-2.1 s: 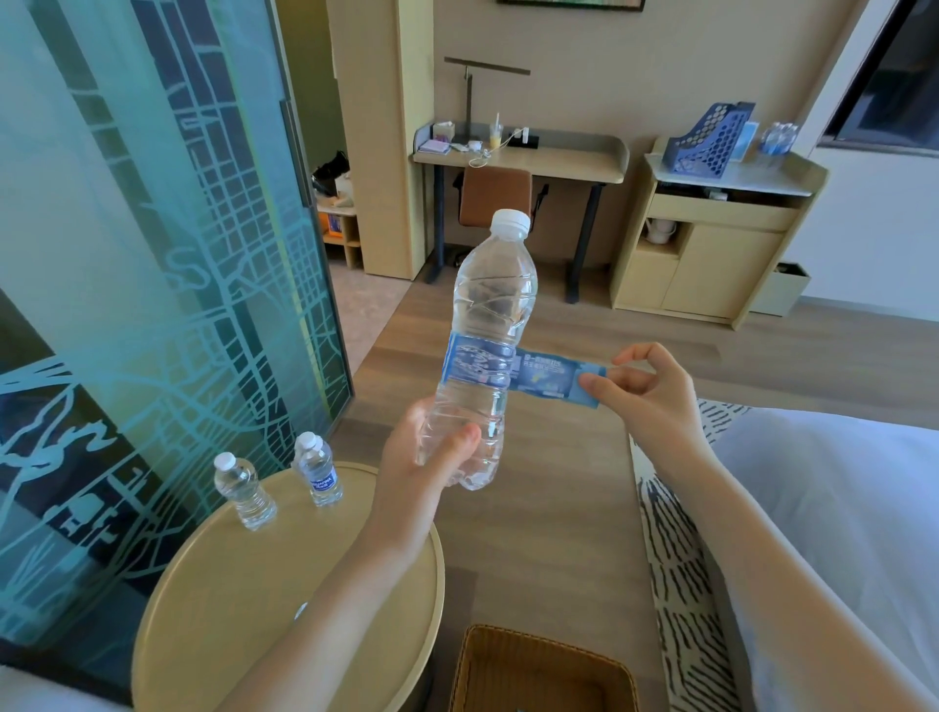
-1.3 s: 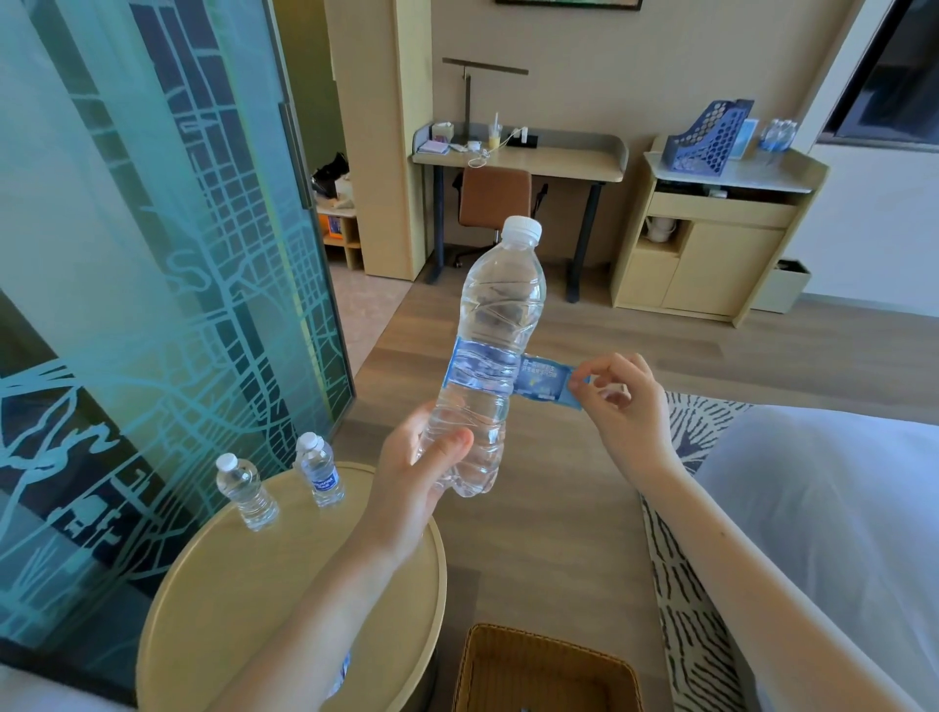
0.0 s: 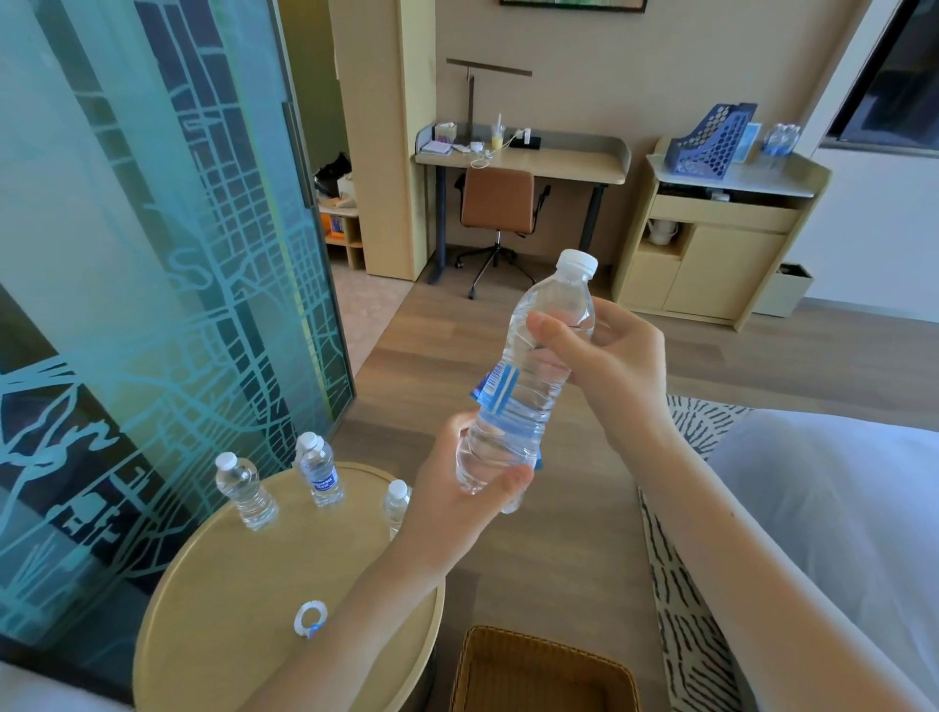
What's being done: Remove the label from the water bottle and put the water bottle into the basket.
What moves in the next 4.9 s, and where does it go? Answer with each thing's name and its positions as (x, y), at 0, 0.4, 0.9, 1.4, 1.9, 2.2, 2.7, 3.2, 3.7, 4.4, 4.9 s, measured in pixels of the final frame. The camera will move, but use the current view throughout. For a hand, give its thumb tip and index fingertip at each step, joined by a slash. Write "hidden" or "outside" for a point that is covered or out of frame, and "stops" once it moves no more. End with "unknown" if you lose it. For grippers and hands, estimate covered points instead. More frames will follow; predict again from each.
clear water bottle: (530, 379) (542, 376) (543, 394) (542, 393) (530, 403) (491, 421) (386, 516) (366, 564) (359, 553) (336, 509) (343, 497)
blue bottle label: (506, 408) (515, 403) (507, 421) (493, 411) (453, 437) (408, 474) (290, 599) (307, 649) (273, 673) stops
left hand: (529, 469)/(501, 417) (469, 380)/(467, 362) (518, 385)/(525, 356) (515, 388)/(512, 389) (468, 417)/(463, 422) (402, 451)/(403, 443) (274, 574)/(272, 574) (290, 630)/(288, 631) (311, 588)/(294, 551) (347, 529)/(340, 501) (346, 508)/(347, 487)
right hand: (533, 319)/(548, 309) (551, 316)/(562, 291) (547, 331)/(560, 304) (544, 333)/(557, 308) (535, 346)/(543, 336) (489, 371)/(506, 354) (369, 507)/(400, 464) (353, 553)/(383, 517) (344, 549)/(374, 510) (311, 518)/(336, 482) (323, 507)/(347, 472)

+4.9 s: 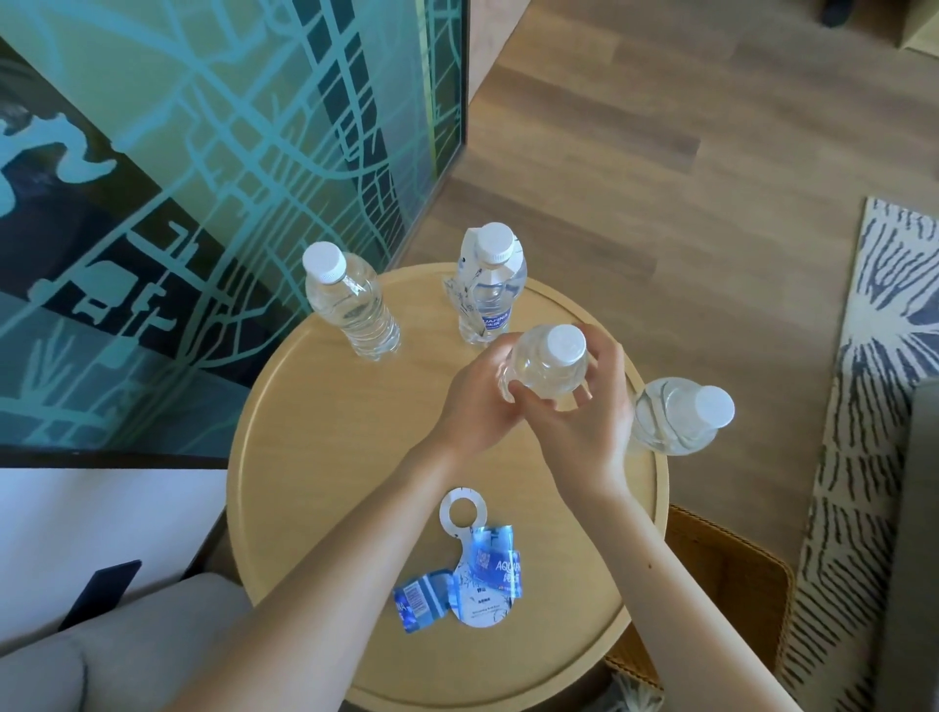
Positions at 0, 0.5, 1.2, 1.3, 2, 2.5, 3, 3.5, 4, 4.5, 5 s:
clear water bottle: (490, 285) (490, 285) (483, 298) (489, 288) hidden hidden hidden hidden hidden hidden outside
blue bottle label: (494, 317) (494, 317) (498, 315) (515, 306) hidden hidden hidden outside outside outside (497, 698)
white paper neck tag: (459, 286) (459, 286) (463, 294) (467, 291) hidden hidden hidden hidden hidden hidden outside
left hand: (555, 394)/(543, 343) (459, 394)/(440, 366) (413, 417)/(410, 406) (412, 424)/(408, 411) unknown
right hand: (513, 386)/(571, 330) (477, 261)/(506, 196) (497, 270)/(505, 226) (512, 248)/(515, 194) unknown

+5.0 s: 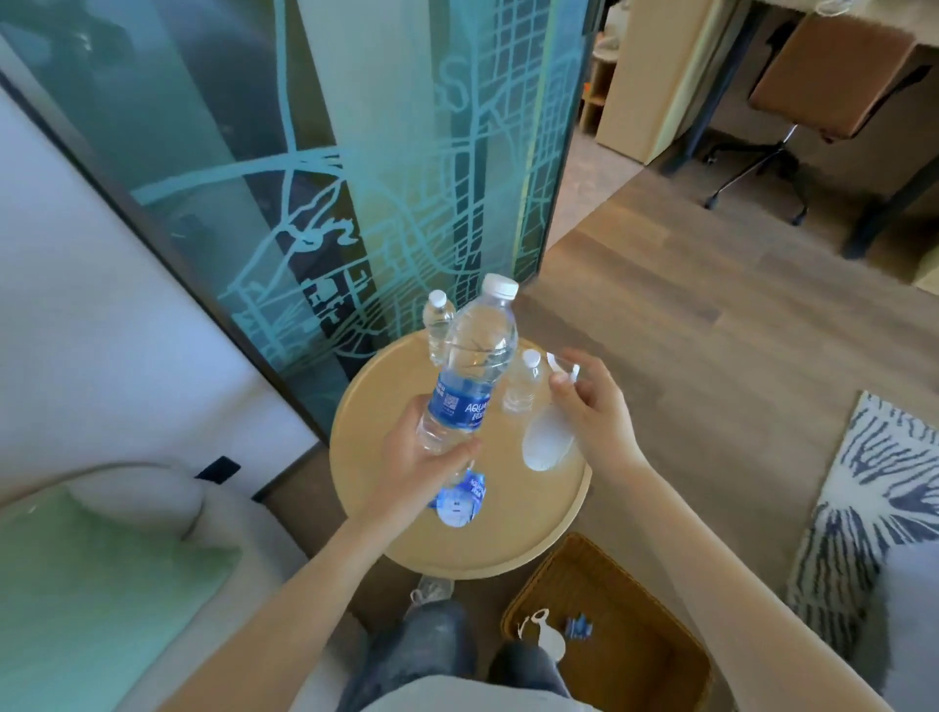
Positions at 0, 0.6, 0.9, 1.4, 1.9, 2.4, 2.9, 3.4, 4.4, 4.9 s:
clear water bottle: (469, 373) (373, 390) (389, 396) (487, 315) (794, 249) outside outside outside outside outside
blue bottle label: (459, 401) (368, 413) (382, 418) (472, 349) (755, 288) outside outside outside outside outside
white paper neck tag: (549, 429) (494, 515) stops
left hand: (480, 446)/(459, 415) (385, 441)/(370, 425) (399, 450)/(384, 433) (490, 400)/(478, 368) (768, 371)/(753, 331) outside outside outside outside outside
right hand: (554, 373)/(555, 357) (494, 486)/(521, 478) (510, 483)/(535, 460) (525, 301)/(514, 288) (880, 185)/(803, 182) outside outside outside outside outside

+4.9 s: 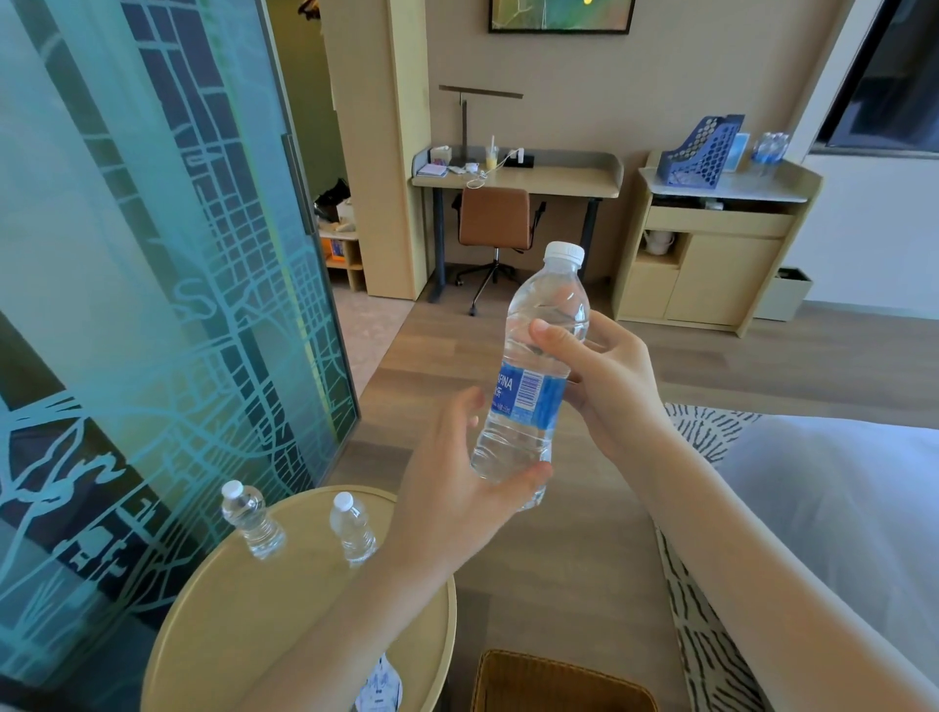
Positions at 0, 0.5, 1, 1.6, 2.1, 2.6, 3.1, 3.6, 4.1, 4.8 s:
clear water bottle: (534, 374) (530, 371) (524, 380) (496, 372) (490, 369) (481, 378) (476, 375) (466, 376) (477, 389) (488, 394)
blue bottle label: (527, 396) (523, 396) (520, 399) (493, 398) (484, 401) (478, 404) (479, 398) (487, 395) (492, 401) (485, 418)
left hand: (553, 467)/(503, 391) (551, 474)/(516, 411) (552, 478)/(532, 430) (533, 472)/(514, 424) (530, 467)/(504, 427) (515, 476)/(496, 437) (511, 466)/(488, 417) (495, 475)/(481, 419) (496, 489)/(471, 422) (509, 491)/(458, 411)
right hand: (532, 328)/(538, 314) (523, 330)/(539, 313) (517, 344)/(525, 312) (493, 383)/(524, 388) (506, 390)/(509, 398) (505, 400)/(504, 405) (520, 401)/(514, 408) (550, 382)/(548, 384) (555, 367)/(559, 371) (529, 347)/(525, 337)

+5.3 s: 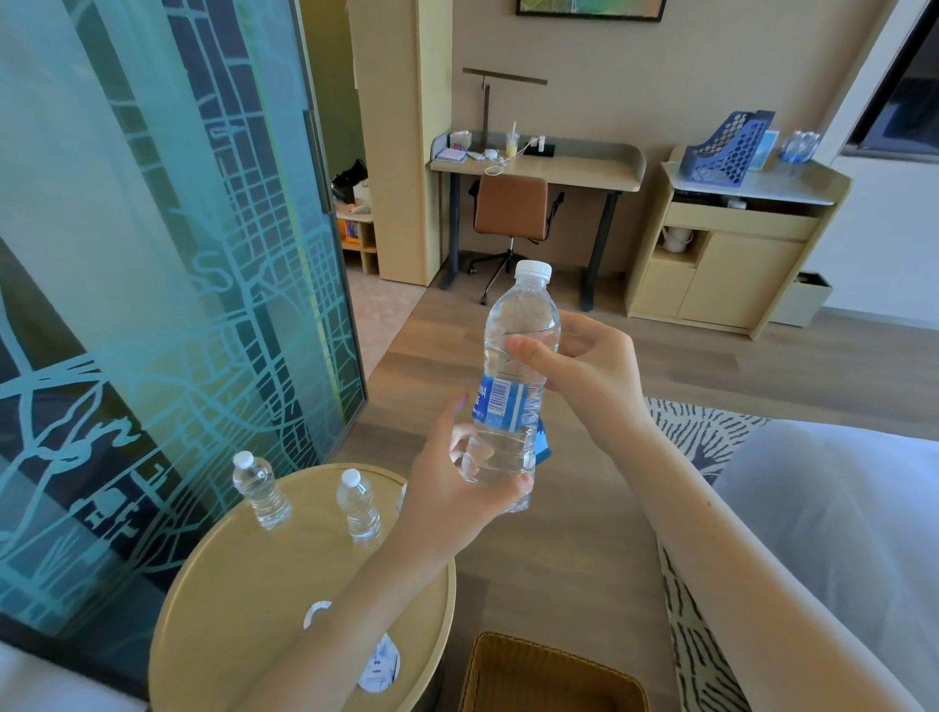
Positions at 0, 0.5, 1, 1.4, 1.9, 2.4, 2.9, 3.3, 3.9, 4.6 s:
clear water bottle: (514, 383) (524, 382) (529, 387) (531, 387) (541, 386) (540, 381) (539, 387) (537, 390) (476, 394) (320, 504)
blue bottle label: (508, 407) (520, 407) (518, 414) (517, 414) (526, 418) (527, 423) (526, 430) (514, 435) (316, 525) (280, 628)
left hand: (531, 480)/(476, 391) (493, 390)/(483, 353) (511, 398)/(504, 375) (504, 391)/(505, 383) (498, 404)/(499, 404) (504, 418)/(499, 409) (515, 413)/(504, 412) (493, 444)/(485, 442) (314, 500)/(311, 490) (265, 613)/(258, 624)
right hand: (509, 337)/(523, 318) (525, 340)/(545, 314) (527, 347)/(549, 318) (529, 346)/(552, 319) (540, 346)/(560, 322) (539, 340)/(557, 318) (538, 348)/(557, 325) (541, 350)/(554, 336) (480, 357)/(491, 347) (306, 494)/(336, 458)

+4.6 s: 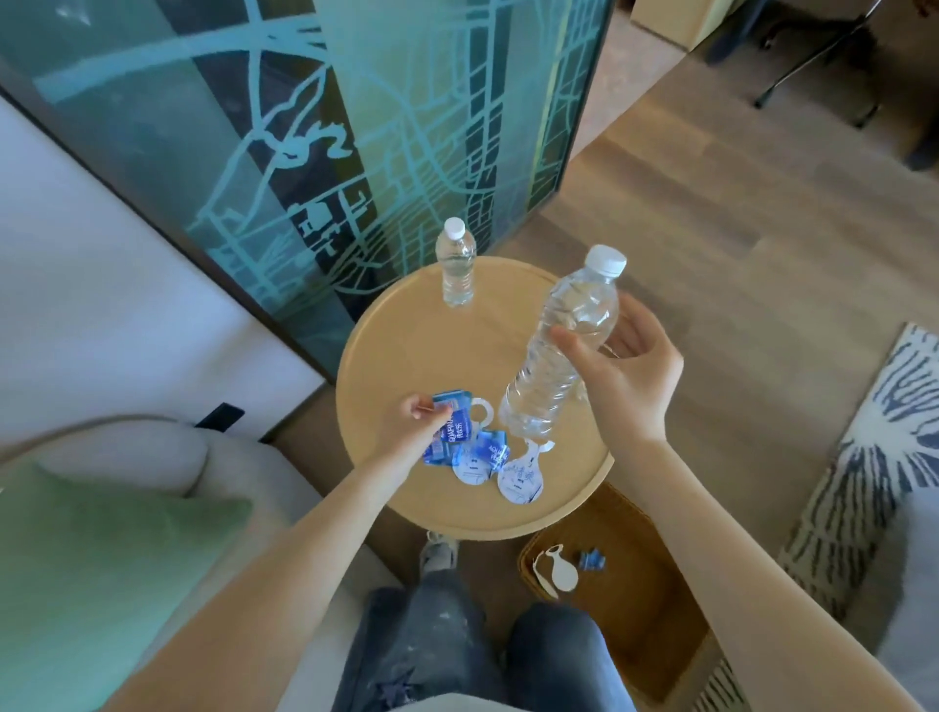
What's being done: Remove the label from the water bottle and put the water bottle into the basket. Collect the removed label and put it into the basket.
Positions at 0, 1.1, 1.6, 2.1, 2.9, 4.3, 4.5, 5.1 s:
clear water bottle: (562, 348) (473, 310) (472, 301) (469, 306) (466, 303) (495, 275) (513, 258) (521, 246)
blue bottle label: (452, 420) (449, 440) stops
clear water bottle: (456, 263) (456, 263) (456, 263) (456, 263) (456, 263) (469, 247) (481, 237) (493, 239)
left hand: (449, 410)/(441, 417) (432, 393)/(425, 378) (430, 368)/(423, 363) (428, 363)/(422, 358) (435, 335)/(428, 312) (465, 260)/(473, 227) (476, 248)/(486, 215) (488, 251)/(498, 211)
right hand: (554, 330)/(600, 294) (461, 315)/(497, 287) (459, 308)/(494, 286) (456, 323)/(490, 296) (472, 354)/(526, 307) (477, 284)/(512, 260) (495, 265)/(530, 246) (502, 257)/(538, 236)

